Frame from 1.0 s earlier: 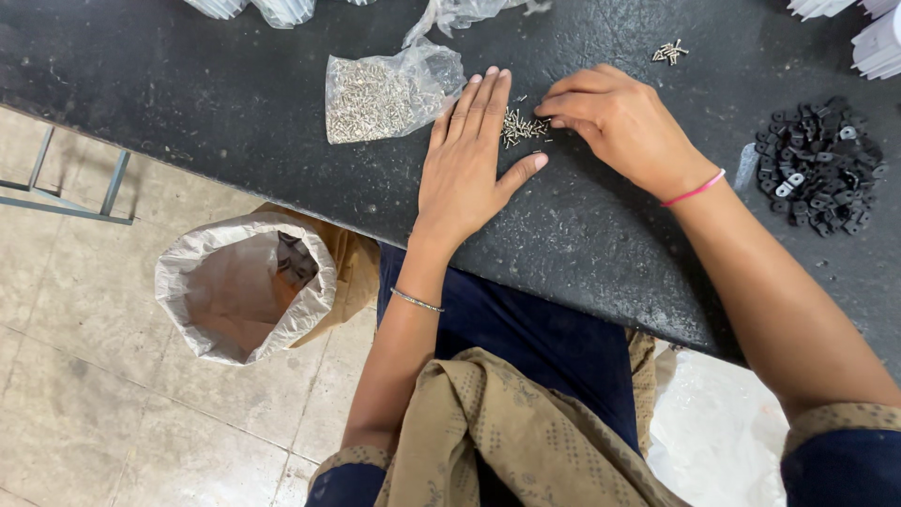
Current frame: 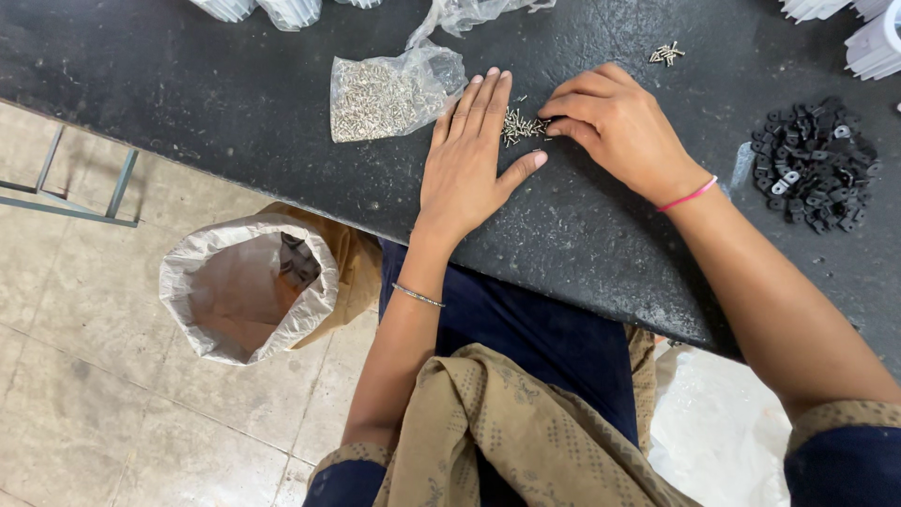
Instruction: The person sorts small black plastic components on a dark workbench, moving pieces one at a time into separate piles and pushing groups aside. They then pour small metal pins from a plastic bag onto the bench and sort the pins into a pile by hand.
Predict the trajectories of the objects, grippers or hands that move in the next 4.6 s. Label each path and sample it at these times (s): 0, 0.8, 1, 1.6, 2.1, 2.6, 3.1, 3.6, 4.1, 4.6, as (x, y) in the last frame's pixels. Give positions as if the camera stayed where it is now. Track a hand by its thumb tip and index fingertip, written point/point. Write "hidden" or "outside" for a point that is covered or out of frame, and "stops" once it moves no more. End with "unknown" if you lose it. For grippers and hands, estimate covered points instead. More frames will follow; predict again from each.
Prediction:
small bunch of metal pins: (542, 125) (543, 127) (544, 126) (571, 105) hidden hidden hidden (671, 57) stops
right hand: (555, 130)/(547, 113) (559, 127)/(552, 118) (562, 127)/(552, 117) (588, 87)/(578, 82) (602, 112)/(584, 105) (652, 64)/(644, 58) (665, 67)/(655, 60) (703, 67)/(706, 31) (689, 73)/(695, 41) (722, 45)/(718, 26)

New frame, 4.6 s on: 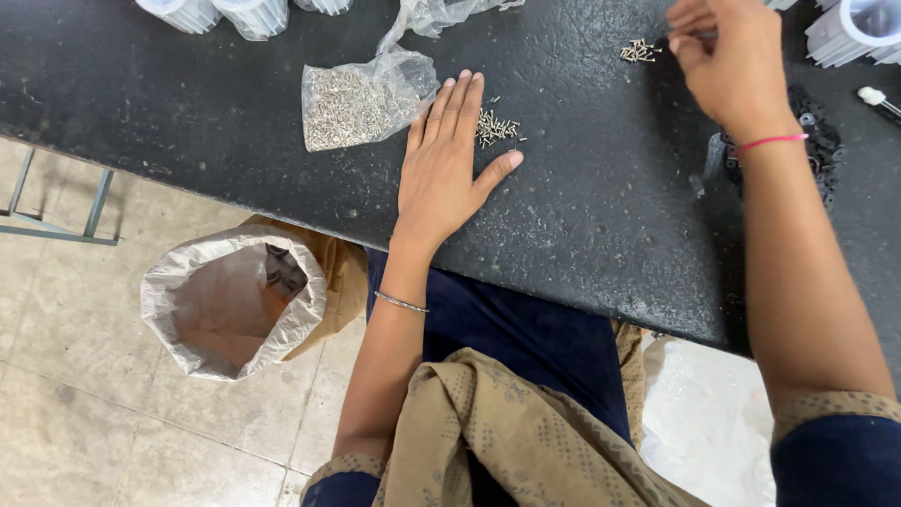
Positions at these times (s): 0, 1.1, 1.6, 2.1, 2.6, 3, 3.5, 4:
small bunch of metal pins: hidden (538, 116) (537, 120) (558, 101) (557, 103) (556, 97) stops
left hand: (522, 155)/(473, 75) (495, 158)/(476, 76) stops
right hand: (688, 38)/(682, 20) (563, 102)/(544, 92) (546, 120)/(528, 107) (570, 97)/(556, 81) (563, 99)/(553, 91) (563, 95)/(553, 84) (573, 87)/(562, 84) (577, 81)/(559, 80)

